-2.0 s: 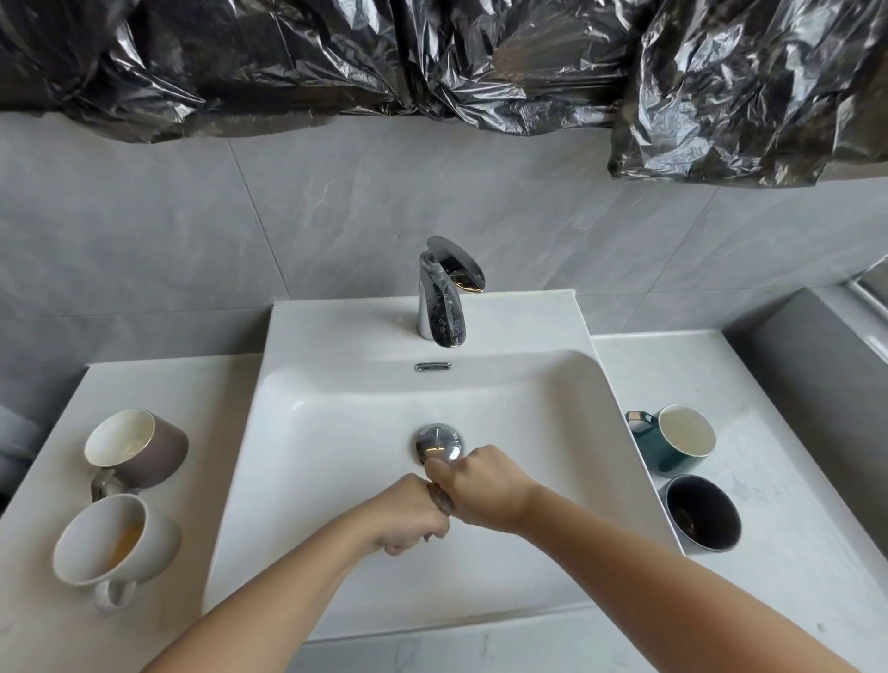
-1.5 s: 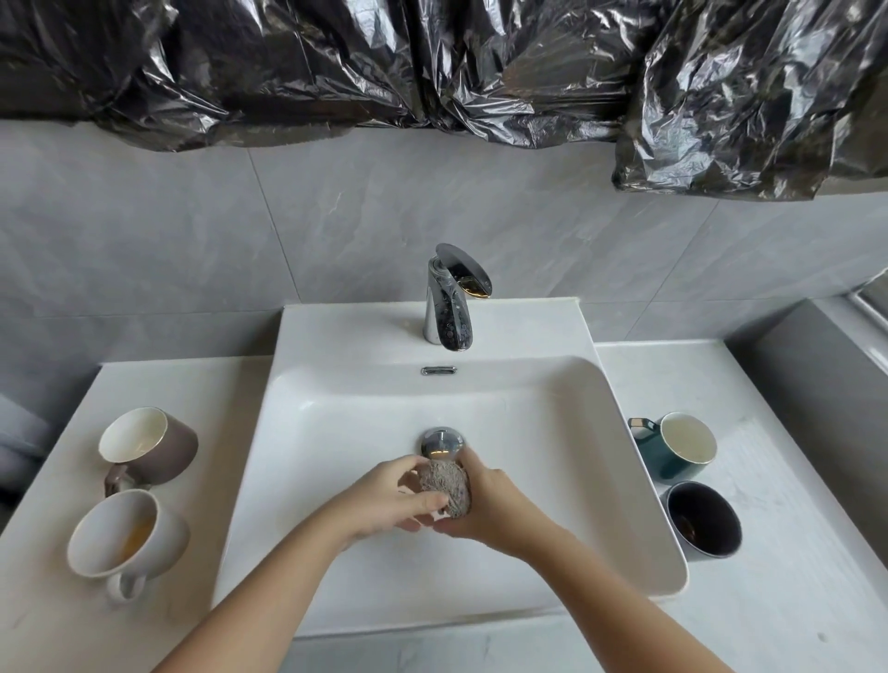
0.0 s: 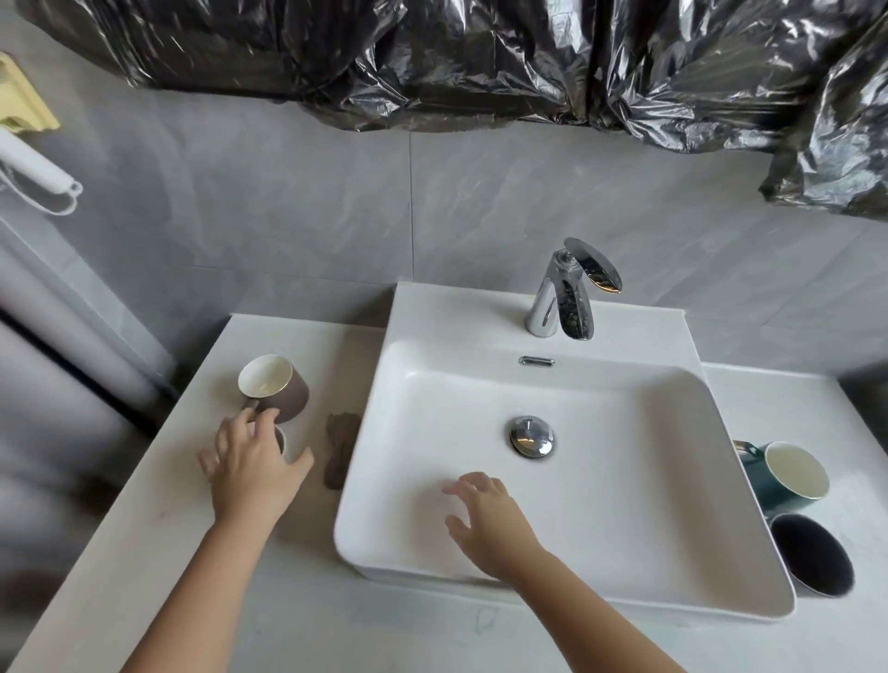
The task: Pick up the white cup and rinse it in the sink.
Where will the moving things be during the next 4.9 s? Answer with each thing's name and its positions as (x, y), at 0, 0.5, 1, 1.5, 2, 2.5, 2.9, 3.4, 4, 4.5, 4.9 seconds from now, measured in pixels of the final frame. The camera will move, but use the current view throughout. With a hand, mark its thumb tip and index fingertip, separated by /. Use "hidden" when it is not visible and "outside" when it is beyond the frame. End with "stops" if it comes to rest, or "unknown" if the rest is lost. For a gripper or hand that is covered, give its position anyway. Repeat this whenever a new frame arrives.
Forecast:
white cup: (277, 444) (259, 456) (256, 424) (539, 445) (595, 449) (611, 437) (598, 391) (587, 384) (586, 383) (571, 385) (577, 386)
left hand: (306, 454)/(274, 419) (294, 463)/(225, 424) (295, 434)/(205, 386) (544, 442)/(510, 391) (563, 492)/(544, 418) (559, 406)/(540, 378) (604, 304)/(603, 270) (593, 259)/(592, 250) (539, 392)/(535, 406) (556, 424)/(555, 421) (567, 428)/(546, 429)
right hand: (449, 509)/(441, 482) (448, 522)/(439, 494) (447, 524)/(439, 494) (555, 442)/(525, 432) (571, 455)/(591, 408) (604, 430)/(604, 417) (608, 389)/(586, 396) (606, 382)/(562, 395) (601, 382)/(556, 391) (593, 378)/(561, 384) (582, 397)/(557, 388)

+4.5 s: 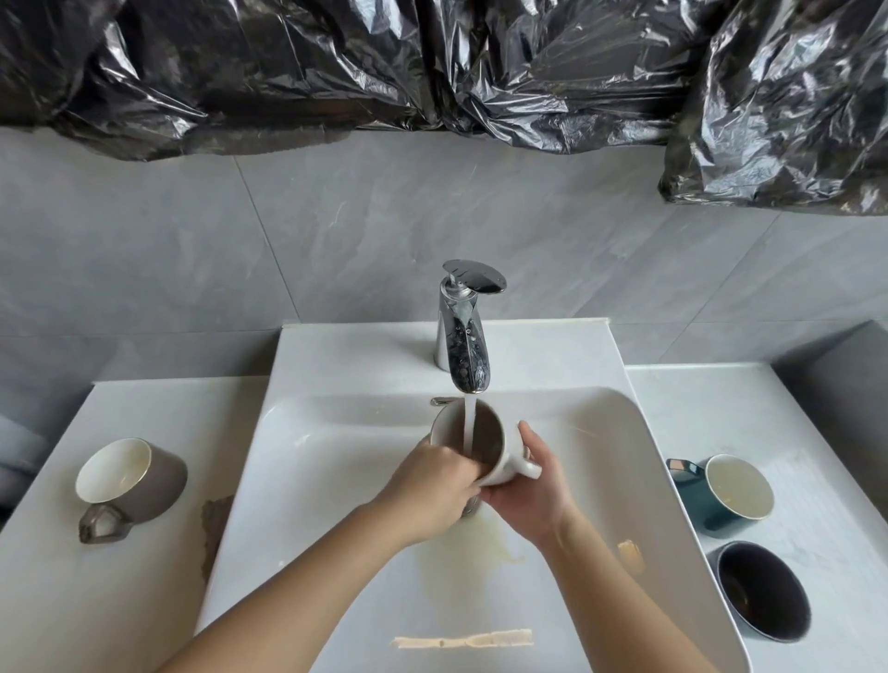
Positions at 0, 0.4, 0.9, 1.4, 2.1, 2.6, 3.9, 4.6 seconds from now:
left hand: (472, 481)/(473, 474) (482, 488)/(461, 489) (474, 493)/(474, 478) (466, 483)/(461, 480) (492, 484)/(473, 469) (479, 512)/(488, 489) (474, 501)/(464, 488) (471, 506)/(465, 478)
right hand: (509, 419)/(482, 422) (502, 439)/(474, 432) (516, 424)/(469, 425) (507, 428)/(462, 433) (507, 419)/(470, 425) (512, 423)/(461, 442) (473, 454)/(487, 442) (510, 431)/(461, 437)

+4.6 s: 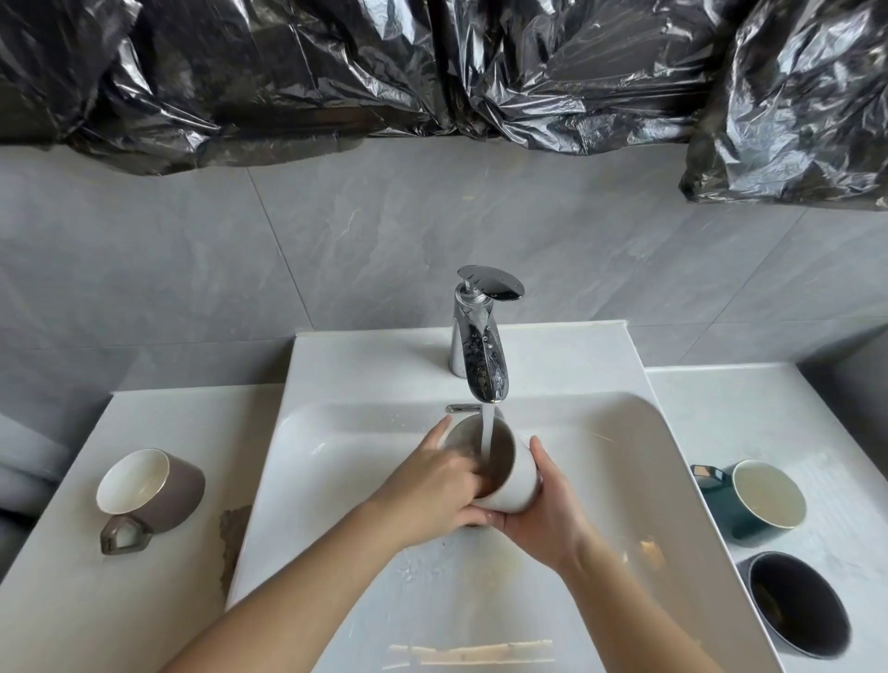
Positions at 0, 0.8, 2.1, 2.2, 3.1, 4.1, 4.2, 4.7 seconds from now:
white cup: (495, 462) (492, 463) (475, 463) (473, 462) (458, 459) (480, 449) stops
left hand: (490, 516)/(483, 487) (492, 487)/(494, 458) (459, 436)/(477, 436) (454, 427)/(474, 433) (417, 427)/(439, 441) (455, 409)/(478, 428) (449, 406)/(479, 429) (475, 436)/(466, 408)
right hand: (528, 439)/(478, 445) (502, 457)/(501, 431) (485, 427)/(465, 433) (491, 441)/(479, 422) (479, 430)/(465, 417) (495, 433)/(481, 421) (500, 434)/(486, 424) (512, 419)/(472, 445)

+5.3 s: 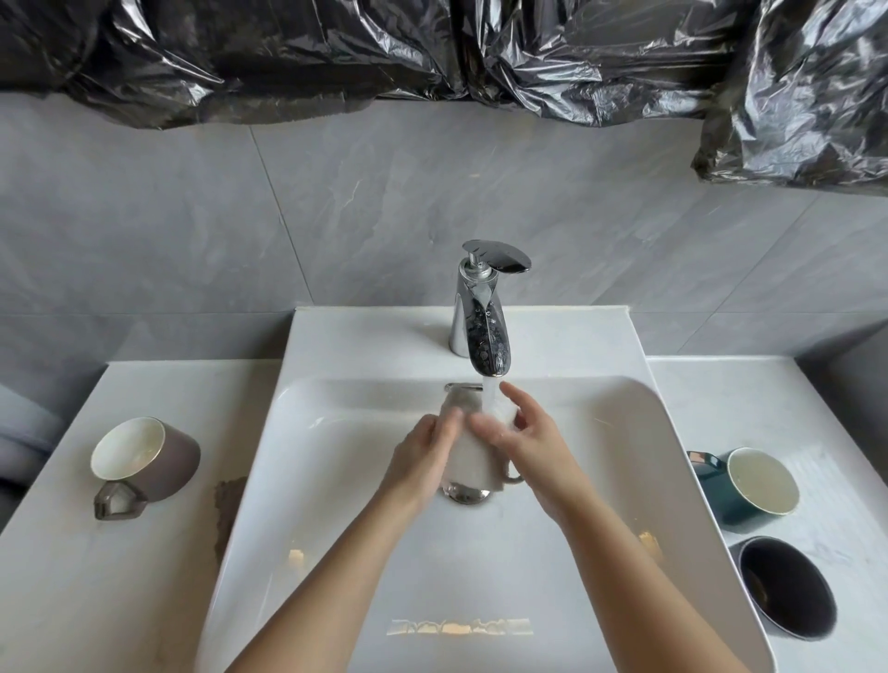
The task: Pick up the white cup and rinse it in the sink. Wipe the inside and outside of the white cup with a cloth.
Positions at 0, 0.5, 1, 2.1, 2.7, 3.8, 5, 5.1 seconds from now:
white cup: (475, 444) (463, 437) (492, 446) (489, 440) (472, 445) (483, 445) (429, 515) (431, 517)
chrome faucet lever: (497, 255) (497, 255) (497, 255) (497, 255) (497, 255) (498, 262) (503, 276) (503, 276)
left hand: (457, 404)/(461, 426) (445, 385)/(467, 406) (502, 429)/(482, 397) (445, 408)/(487, 423) (433, 397)/(463, 412) (479, 337)/(522, 275) (416, 484)/(416, 478) (337, 461)/(338, 450)
right hand: (463, 422)/(493, 379) (473, 445)/(475, 393) (525, 419)/(489, 416) (518, 395)/(496, 402) (502, 443)/(524, 457) (499, 443)/(533, 468) (455, 494)/(477, 519) (432, 518)/(475, 520)

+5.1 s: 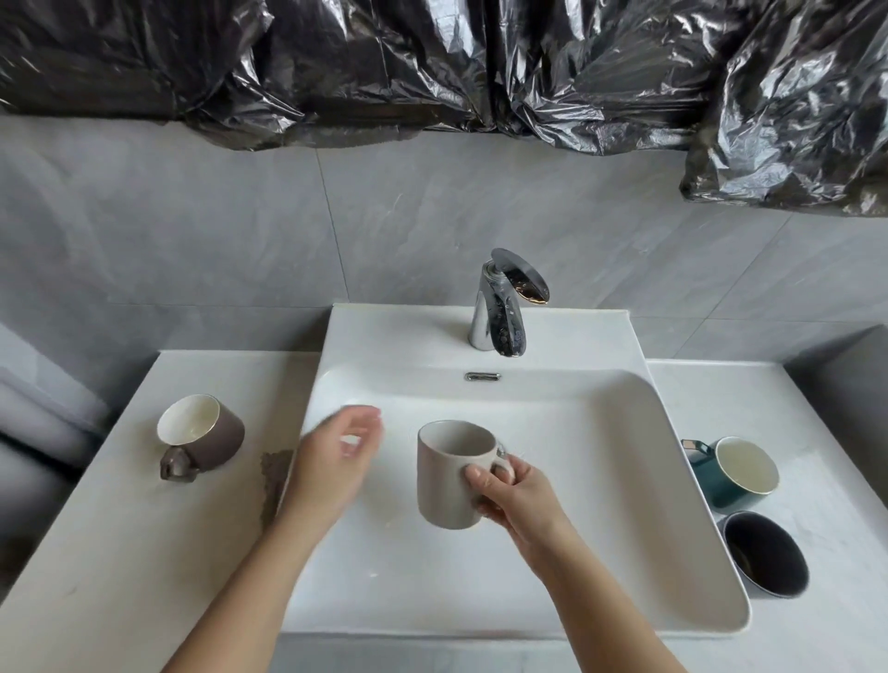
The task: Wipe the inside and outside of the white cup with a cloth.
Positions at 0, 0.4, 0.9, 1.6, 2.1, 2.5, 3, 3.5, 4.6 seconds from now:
white cup: (458, 473) (429, 471) (428, 473) (503, 450) (503, 461) (498, 458) (502, 463) (487, 449) (510, 451)
gray-brown cloth: (275, 484) (282, 478) (274, 443) (477, 490) (478, 500) (470, 505) (480, 468) (451, 444) (463, 456)
left hand: (378, 426)/(379, 417) (278, 484)/(285, 459) (246, 441)/(264, 418) (478, 455)/(497, 444) (463, 492)/(507, 481) (455, 485)/(512, 482) (494, 512)/(503, 493) (486, 439)/(479, 460) (506, 467)/(513, 451)
right hand: (460, 470)/(494, 479) (427, 499)/(482, 502) (427, 501)/(480, 506) (492, 500)/(560, 494) (516, 502)/(574, 480) (516, 497)/(571, 479) (507, 504)/(551, 488) (495, 495)/(501, 472) (513, 446)/(517, 417)

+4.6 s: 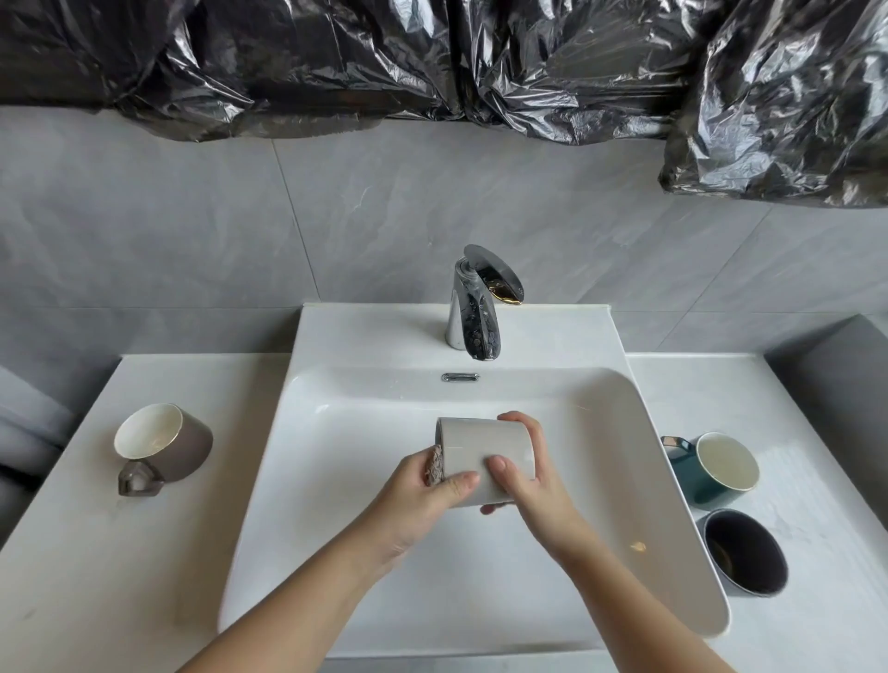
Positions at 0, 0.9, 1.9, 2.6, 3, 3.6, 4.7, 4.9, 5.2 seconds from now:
gray-brown cloth: (434, 466) (429, 456) (430, 461) (433, 461) (424, 461) (425, 449) (456, 473) (456, 450) (463, 465)
left hand: (479, 478)/(488, 459) (474, 460)/(482, 457) (472, 471)/(482, 460) (478, 468)/(483, 456) (470, 480)/(478, 458) (464, 470)/(481, 453) (451, 420)/(451, 385) (456, 438)/(471, 410) (464, 418)/(461, 380)
right hand: (486, 456)/(492, 422) (483, 443)/(481, 424) (494, 499)/(496, 413) (498, 473)/(492, 431) (500, 471)/(485, 439) (487, 502)/(485, 431) (488, 448)/(476, 426) (492, 445)/(488, 421) (493, 436)/(493, 414)

